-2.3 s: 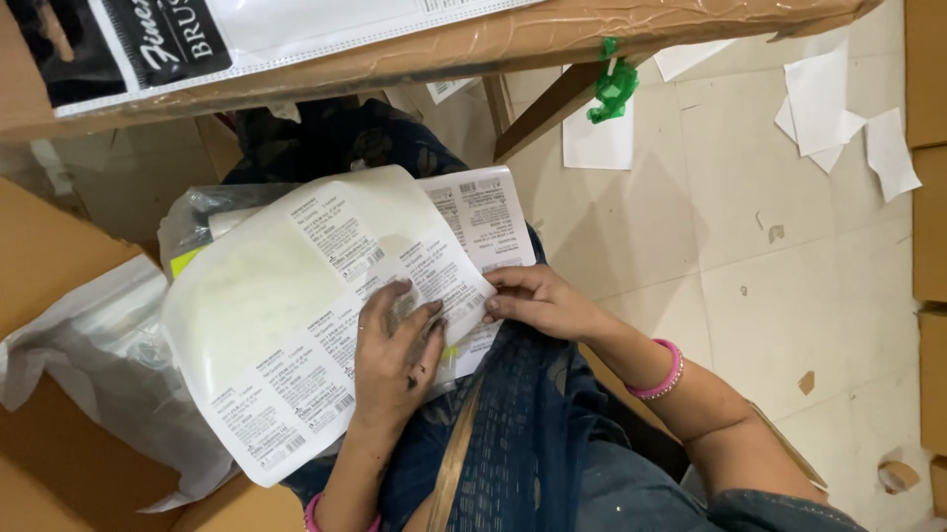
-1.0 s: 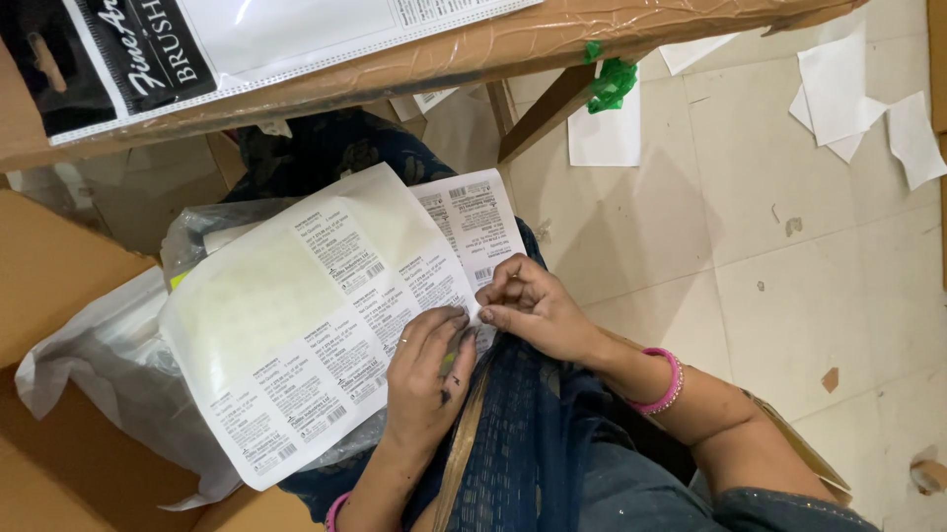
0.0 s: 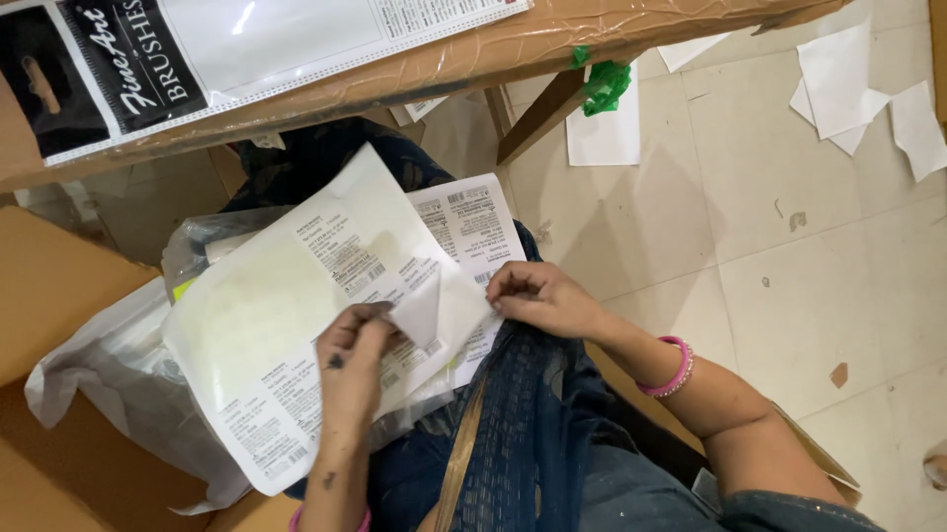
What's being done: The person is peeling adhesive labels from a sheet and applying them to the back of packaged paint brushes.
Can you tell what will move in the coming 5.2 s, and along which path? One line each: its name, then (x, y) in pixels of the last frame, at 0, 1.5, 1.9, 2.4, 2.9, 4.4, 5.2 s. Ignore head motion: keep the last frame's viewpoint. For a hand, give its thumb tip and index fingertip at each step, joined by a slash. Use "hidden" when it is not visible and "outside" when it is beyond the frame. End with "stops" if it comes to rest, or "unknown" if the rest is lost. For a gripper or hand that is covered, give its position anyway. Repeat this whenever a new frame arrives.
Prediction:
white label backing sheet: (323, 318) (338, 287) stops
printed adhesive label: (419, 307) (383, 193) (349, 185) outside outside outside outside
left hand: (385, 319)/(397, 312) (326, 283)/(312, 248) (271, 199)/(266, 163) (174, 19)/outside (215, 11)/outside (212, 28)/(199, 14) (221, 31)/(207, 12)
right hand: (499, 307)/(492, 300) (395, 254)/(399, 202) (405, 184)/(405, 138) outside outside outside outside

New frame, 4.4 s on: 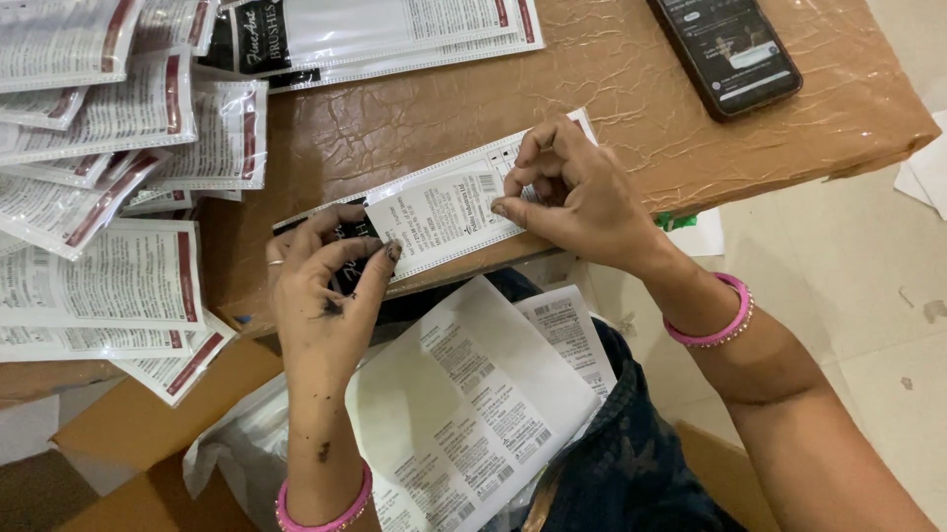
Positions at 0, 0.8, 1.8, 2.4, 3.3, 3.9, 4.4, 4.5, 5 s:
printed adhesive label: (440, 214) (445, 212) (444, 213) (447, 211) (452, 219) (450, 220) (409, 331) (369, 300) (176, 155)
black-and-white paint brush pack: (440, 210) (440, 210) (440, 210) (440, 210) (440, 210) (451, 209) (405, 329) (277, 187) outside
left hand: (389, 255)/(379, 246) (393, 253)/(383, 241) (395, 254)/(383, 241) (411, 237)/(383, 239) (373, 243)/(332, 244) (366, 286)/(337, 245) (431, 367)/(409, 333) (431, 367)/(409, 332) (430, 354)/(406, 322)
right hand: (503, 204)/(527, 165) (506, 203)/(531, 168) (503, 205)/(529, 171) (493, 207)/(515, 167) (519, 201)/(522, 169) (553, 276)/(565, 179) (587, 268)/(569, 246) (504, 201)/(482, 174) outside

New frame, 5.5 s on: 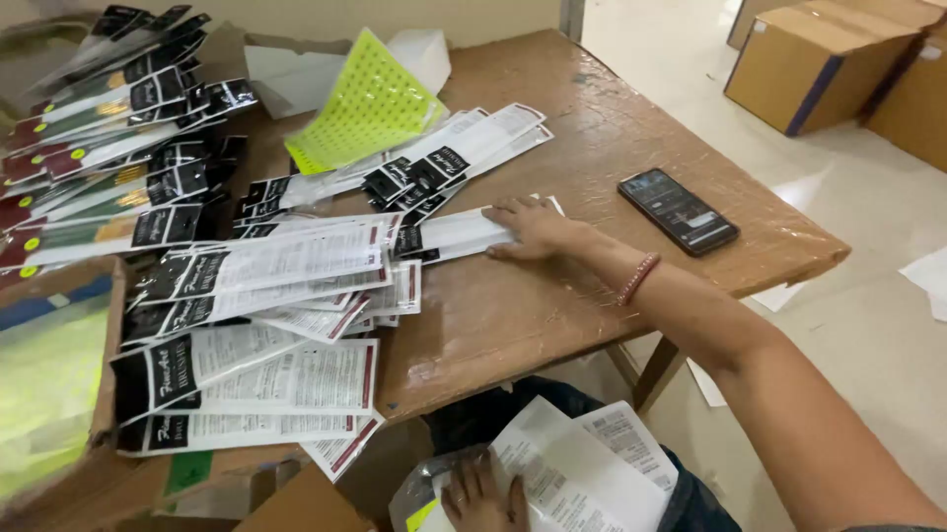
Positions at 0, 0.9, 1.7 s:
white label backing sheet: (547, 480) (553, 504) (559, 527)
black-and-white paint brush pack: (466, 231) (517, 303) (517, 303)
left hand: (520, 481)/(482, 450) (530, 456)/(506, 437) (543, 431)/(530, 404)
right hand: (491, 250)/(484, 214) (592, 441)/(573, 420) (565, 431)/(559, 415)

